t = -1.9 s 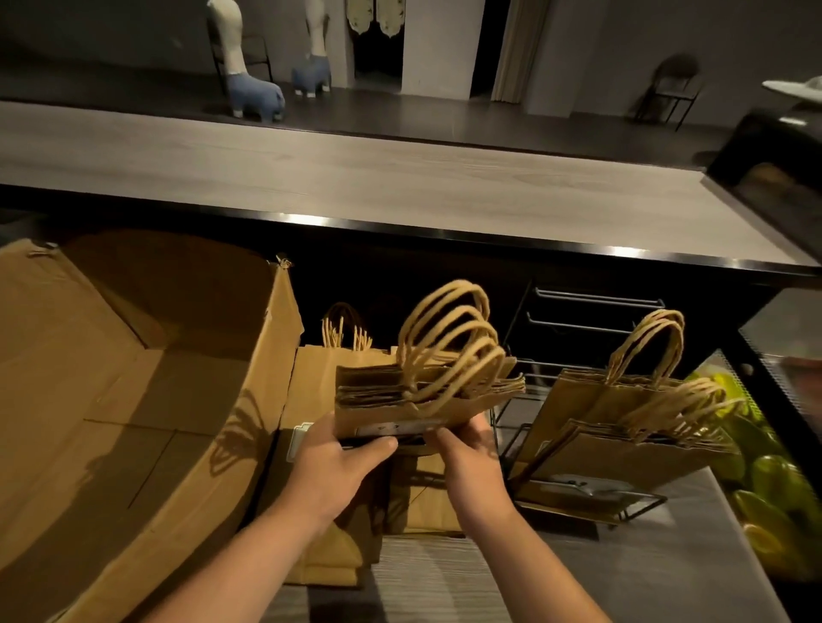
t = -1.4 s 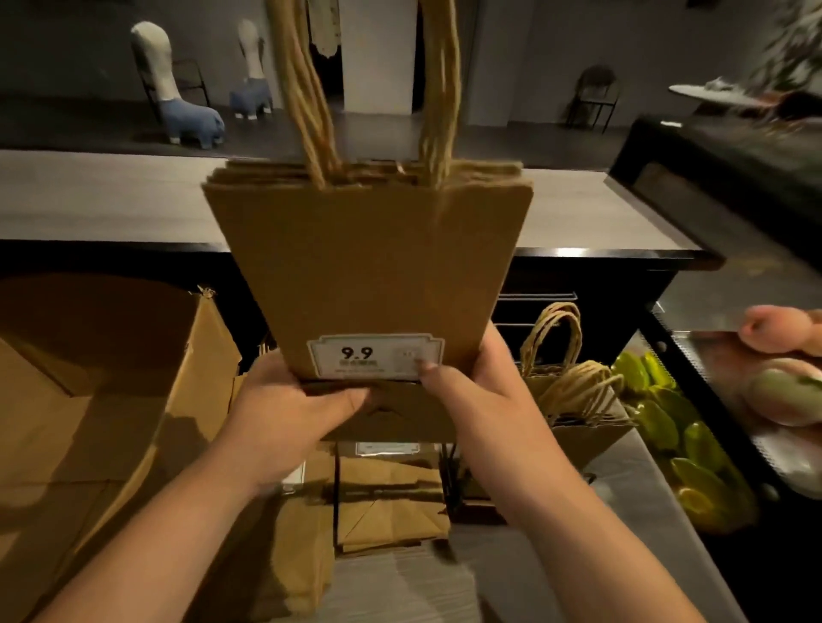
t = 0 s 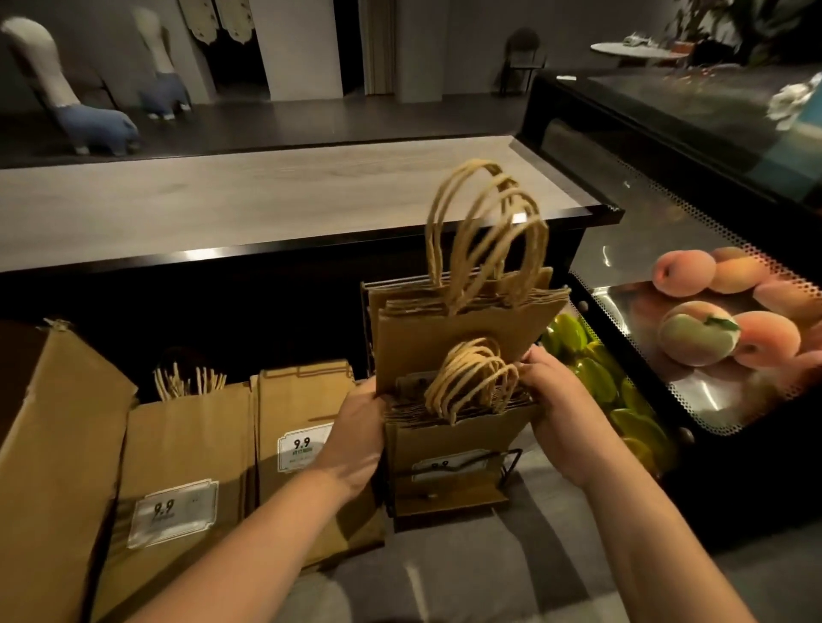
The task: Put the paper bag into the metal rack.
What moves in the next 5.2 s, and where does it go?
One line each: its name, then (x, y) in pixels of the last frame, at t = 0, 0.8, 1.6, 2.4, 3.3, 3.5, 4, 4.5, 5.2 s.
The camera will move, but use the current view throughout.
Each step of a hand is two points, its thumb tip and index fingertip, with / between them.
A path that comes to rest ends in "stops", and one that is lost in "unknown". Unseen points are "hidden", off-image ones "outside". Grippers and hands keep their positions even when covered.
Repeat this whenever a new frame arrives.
bunch of brown paper bags: (462, 344) (479, 365) (451, 436) (441, 447) stops
bunch of brown paper bags: (177, 501) (177, 501) (177, 501) (177, 501) (181, 518) (182, 519) (207, 485) (201, 459) (178, 361)
left hand: (409, 388)/(434, 390) (406, 406)/(441, 416) (398, 447)/(427, 458) (284, 361)/(311, 353) (172, 492)/(131, 469) (180, 480)/(150, 454) (178, 463)/(168, 432) (176, 437)/(130, 387) (173, 384)/(142, 340)
right hand: (505, 366)/(488, 370) (521, 390)/(488, 373) (557, 400)/(486, 400) (363, 219)/(343, 191) (200, 471)/(224, 457) (210, 466)/(229, 454) (225, 469)/(268, 423) (234, 400)/(238, 376) (234, 347)/(220, 308)

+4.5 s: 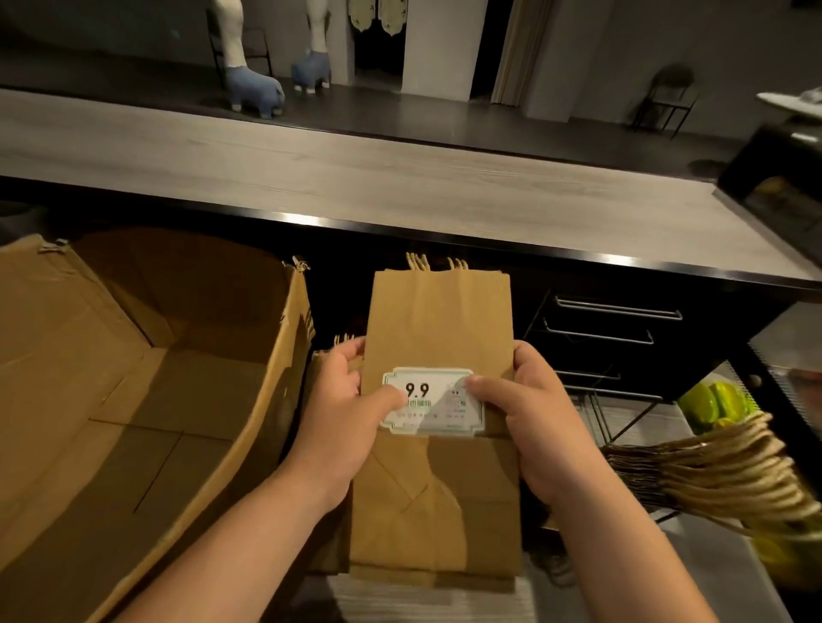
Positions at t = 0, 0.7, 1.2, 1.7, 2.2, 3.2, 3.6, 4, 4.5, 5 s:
bunch of brown paper bags: (437, 417) (469, 331) (441, 403) (443, 369) (727, 179) (695, 368) (684, 396) (680, 420) (664, 421) (674, 419)
left hand: (404, 390)/(380, 337) (422, 346)/(427, 304) (416, 428)/(416, 422) (421, 407)/(423, 376) (589, 296)/(619, 273) (605, 395)/(621, 387) (589, 429)/(616, 436) (602, 442)/(632, 435) (567, 430)/(591, 446) (573, 426)/(600, 445)
right hand: (463, 375)/(468, 354) (490, 330)/(494, 294) (451, 425)/(451, 405) (470, 399)/(461, 367) (736, 245)/(714, 210) (726, 398)/(664, 377) (732, 434)/(653, 400) (694, 440)/(655, 423) (745, 459)/(719, 473) (733, 463)/(685, 463)

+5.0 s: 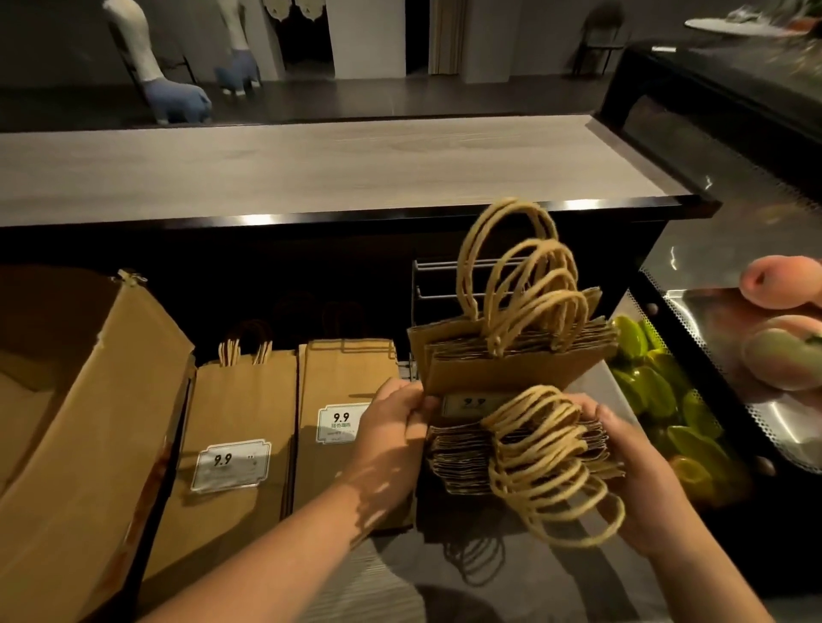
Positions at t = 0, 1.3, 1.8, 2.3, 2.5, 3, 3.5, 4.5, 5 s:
bunch of brown paper bags: (488, 456) (502, 479) (497, 385) (498, 442) (502, 440) (510, 435) stops
bunch of brown paper bags: (507, 370) (501, 448) (496, 341) (498, 410) (499, 402) (502, 386) hidden hidden hidden
left hand: (434, 394)/(457, 410) (442, 448)/(471, 432) (468, 413)/(461, 392) (504, 441)/(475, 389) unknown
right hand: (587, 402)/(539, 412) (543, 517)/(541, 396) (516, 397)/(517, 359) unknown

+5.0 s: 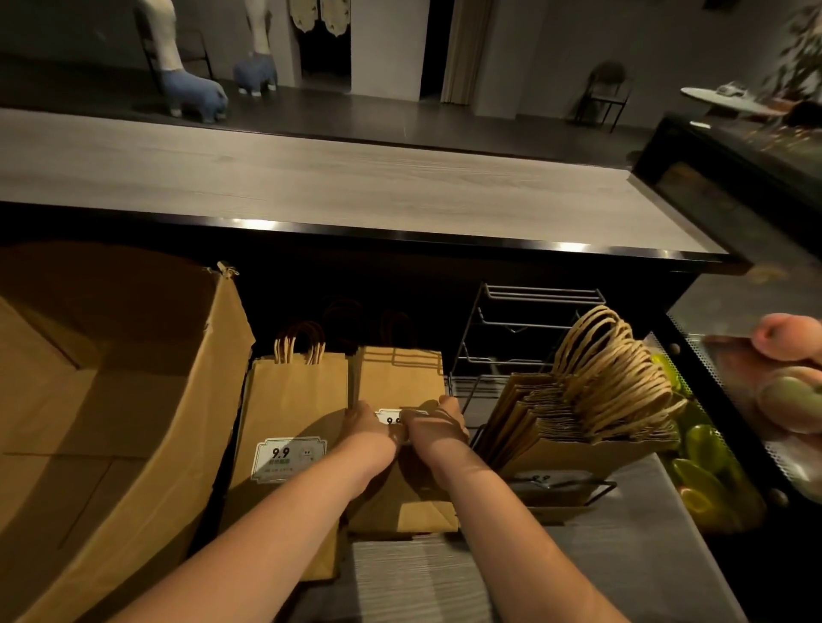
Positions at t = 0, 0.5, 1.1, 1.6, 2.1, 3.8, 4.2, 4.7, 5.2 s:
bunch of brown paper bags: (401, 434) (403, 437) (394, 409) (382, 410) (404, 417) (390, 440) (352, 427) (360, 389) (368, 344)
left hand: (397, 429)/(370, 400) (394, 425)/(373, 404) (369, 410)/(371, 389) (355, 431)/(345, 430) (372, 452)/(374, 438) (376, 465)/(376, 436) (341, 493)/(339, 457) unknown
right hand: (400, 412)/(432, 400) (401, 411)/(435, 399) (414, 401)/(433, 372) (399, 415)/(401, 378) (410, 435)/(415, 408) (398, 433)/(419, 439) (377, 454)/(379, 408) unknown

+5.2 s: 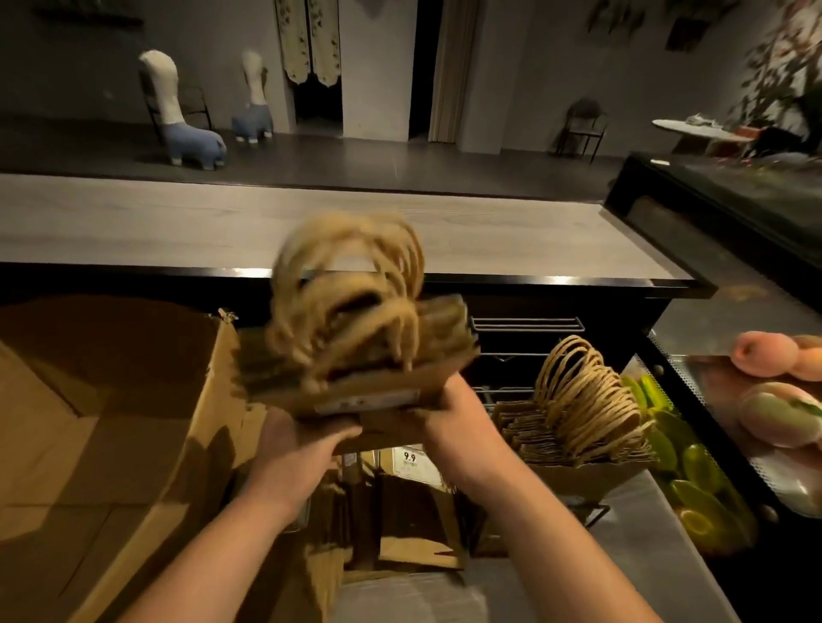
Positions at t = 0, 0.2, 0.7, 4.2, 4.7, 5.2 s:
bunch of brown paper bags: (362, 379) (386, 259) (558, 243) hidden hidden (565, 471)
left hand: (366, 420)/(349, 411) (391, 358)/(382, 320) (531, 320)/(537, 284) unknown
right hand: (378, 405)/(378, 373) (446, 343)/(435, 283) (585, 307)/(572, 271) unknown

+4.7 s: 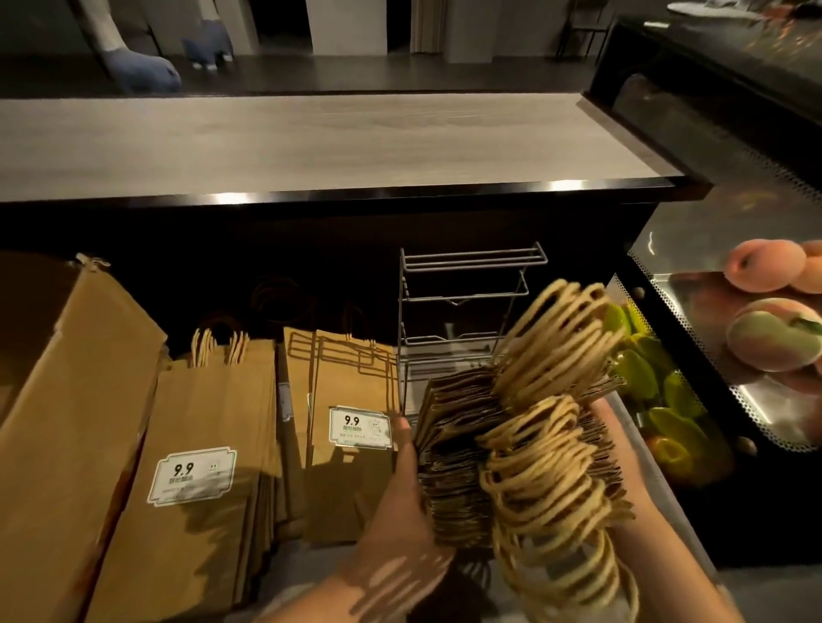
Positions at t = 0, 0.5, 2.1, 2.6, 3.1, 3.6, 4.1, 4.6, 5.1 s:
bunch of brown paper bags: (349, 434) (349, 434) (349, 434) (349, 434) (332, 422) (347, 421) (314, 442) (235, 407) (221, 414)

